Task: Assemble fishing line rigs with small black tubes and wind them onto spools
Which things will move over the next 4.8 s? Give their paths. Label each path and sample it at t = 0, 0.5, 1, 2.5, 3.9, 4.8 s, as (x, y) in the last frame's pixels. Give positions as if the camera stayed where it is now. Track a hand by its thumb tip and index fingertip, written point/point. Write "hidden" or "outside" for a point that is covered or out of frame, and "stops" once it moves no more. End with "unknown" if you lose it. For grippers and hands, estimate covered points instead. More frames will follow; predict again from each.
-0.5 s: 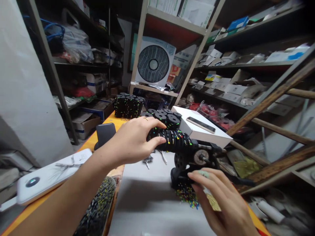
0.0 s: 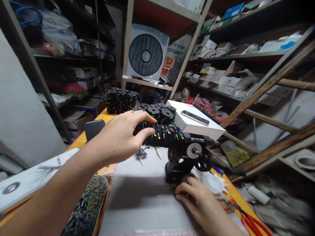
row of black foam spools with colored pins: (160, 135) (162, 135) (160, 135) (153, 132) (156, 133) (161, 137)
fishing line rig with small black tubes: hidden hidden hidden (174, 173) (167, 128) (163, 121)
left hand: (154, 128)/(155, 124) (163, 147)/(162, 123) (160, 147)/(161, 129) (160, 141)/(156, 121) (154, 137)/(154, 127) (149, 152)/(163, 132)
right hand: (179, 193)/(177, 196) (182, 190)/(176, 195) (178, 144)/(180, 138) (175, 133)/(185, 132) (176, 127)/(186, 125) (166, 112)/(170, 107)

